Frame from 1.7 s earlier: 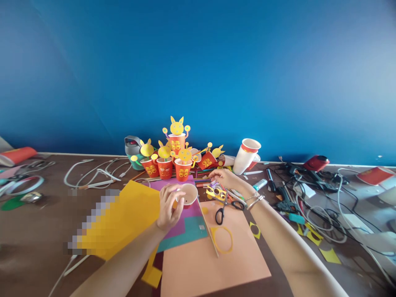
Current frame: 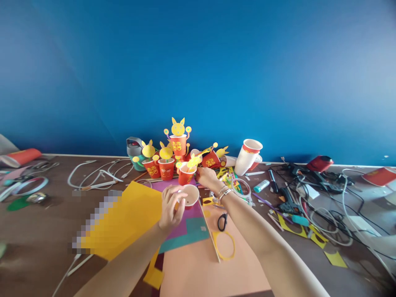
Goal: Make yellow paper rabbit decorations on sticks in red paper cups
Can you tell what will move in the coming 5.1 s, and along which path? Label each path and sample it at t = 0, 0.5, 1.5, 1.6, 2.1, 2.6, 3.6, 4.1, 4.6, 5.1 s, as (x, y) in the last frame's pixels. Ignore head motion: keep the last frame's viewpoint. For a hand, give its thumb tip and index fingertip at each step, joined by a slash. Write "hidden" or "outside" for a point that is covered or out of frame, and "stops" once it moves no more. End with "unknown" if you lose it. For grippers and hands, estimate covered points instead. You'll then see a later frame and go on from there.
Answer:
red cup with yellow rabbit: (186, 174) (175, 175) (173, 178) (171, 176) (159, 175) (153, 177) (142, 148) (154, 147) (158, 147) (158, 147)
red cup with yellow rabbit on blue straws: (196, 157) (194, 161) (194, 163) (194, 160) (184, 168) (179, 176) (194, 155) (194, 157) (193, 156) (154, 145)
left hand: (182, 199)/(186, 197) (172, 190)/(178, 182) (173, 184)/(173, 176) (171, 182)/(172, 180) (156, 176)/(158, 175) (151, 177)/(154, 174) (137, 146)/(139, 145) (151, 141)/(154, 140) (139, 146)/(142, 139) (140, 163)/(141, 152)
right hand: (198, 174)/(196, 174) (184, 182)/(180, 172) (197, 170)/(195, 170) (196, 167)/(195, 169) (193, 164)/(191, 164) (180, 170)/(179, 173) (200, 157)/(198, 154) (198, 162)/(196, 160) (200, 156)/(199, 158) (161, 138)/(157, 141)

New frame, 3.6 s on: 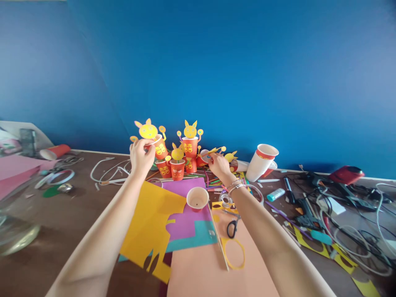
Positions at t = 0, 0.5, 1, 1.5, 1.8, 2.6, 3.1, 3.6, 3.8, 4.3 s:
red cup with yellow rabbit: (157, 148) (167, 147) (171, 148) stops
red cup with yellow rabbit on blue straws: (205, 158) (204, 159) (204, 158) (167, 146) (149, 154) (154, 153) stops
left hand: (152, 146)/(154, 145) (164, 142)/(167, 141) (154, 146)/(157, 139) (153, 162)/(154, 152) (160, 159)/(149, 151) (161, 156)/(151, 156) (160, 159)/(146, 155) (188, 173)/(194, 170) (191, 171)/(197, 170) (196, 174)/(197, 167)
right hand: (211, 160)/(209, 157) (208, 164)/(207, 162) (210, 158)/(209, 160) (174, 139)/(170, 142) (154, 145)/(151, 148) (205, 174)/(203, 175) (205, 175)/(203, 175) (204, 172)/(203, 172) (207, 173)/(207, 172) (222, 169)/(220, 170)

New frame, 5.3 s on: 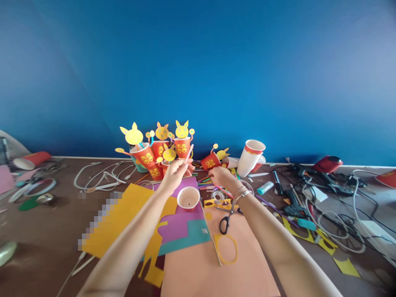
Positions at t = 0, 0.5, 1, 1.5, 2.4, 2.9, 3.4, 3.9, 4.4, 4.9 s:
bunch of colored straws: (189, 157) (189, 163) (189, 166) (188, 176) (193, 180) (188, 179) (189, 180) (205, 184) (221, 203) (222, 206)
left hand: (190, 163)/(192, 161) (192, 163)/(195, 159) (193, 167)/(196, 165) (192, 167)/(195, 165) (195, 166)/(197, 168) (192, 166)/(192, 168) (194, 171)/(195, 170) (208, 175)/(207, 178) (225, 195)/(227, 195) (228, 200)/(230, 196)
right hand: (212, 176)/(209, 177) (213, 178)/(209, 178) (208, 173)/(206, 174) (208, 167)/(207, 168) (212, 174)/(204, 170) (205, 178)/(201, 178) (216, 167)/(213, 166) (215, 192)/(209, 189) (219, 181)/(217, 184) (218, 182)/(215, 184)

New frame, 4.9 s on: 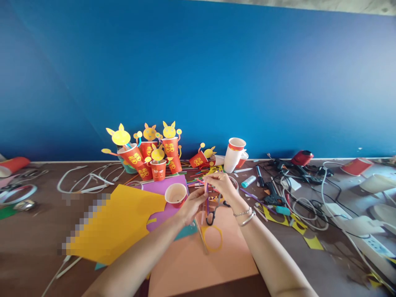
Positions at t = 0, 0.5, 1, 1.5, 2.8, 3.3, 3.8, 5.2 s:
right hand: (203, 177)/(201, 180) (203, 183)/(204, 182) (205, 182)/(202, 180) (204, 184)/(203, 187) (203, 186)/(205, 192) (204, 186)/(205, 192) (202, 187)/(204, 191) (202, 183)/(201, 188)

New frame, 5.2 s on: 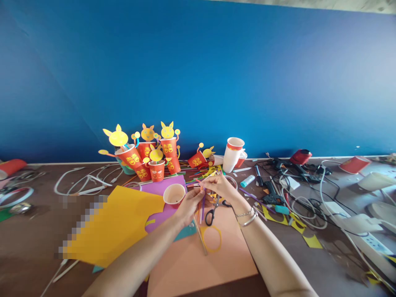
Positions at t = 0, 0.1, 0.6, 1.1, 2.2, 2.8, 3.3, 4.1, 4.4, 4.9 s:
bunch of colored straws: (202, 202) (202, 203) (204, 203) (204, 204) (204, 204) (207, 207) (204, 202) (203, 200) (210, 210) (209, 210)
left hand: (208, 190)/(211, 192) (209, 191)/(211, 192) (208, 190)/(211, 191) (210, 191)/(212, 193) (210, 195)/(210, 195) (215, 200)/(215, 202) (206, 193)/(209, 191) (208, 189)/(210, 187) (219, 205)/(219, 206) (215, 204)/(218, 204)
right hand: (200, 183)/(200, 188) (200, 183)/(202, 191) (201, 183)/(202, 188) (201, 184)/(202, 189) (221, 174)/(218, 177) (232, 188)/(227, 190) (233, 189)/(228, 191) (219, 189)/(217, 187) (232, 185)/(227, 185) (207, 194)/(206, 196)

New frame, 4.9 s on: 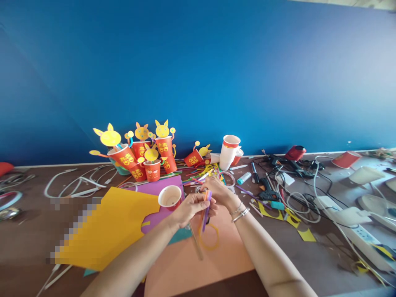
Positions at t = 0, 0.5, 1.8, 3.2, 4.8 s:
bunch of colored straws: (206, 209) (198, 197) stops
small clear tape roll: (202, 190) (203, 177) (205, 188) (205, 187) (202, 184)
left hand: (211, 203)/(215, 202) (204, 189)/(205, 186) (201, 198)/(208, 193) (201, 193)/(205, 195) (197, 191)/(202, 192)
right hand: (203, 192)/(203, 194) (207, 180)/(204, 178) (210, 188)/(205, 187) (206, 186)/(205, 188) (207, 186)/(203, 186)

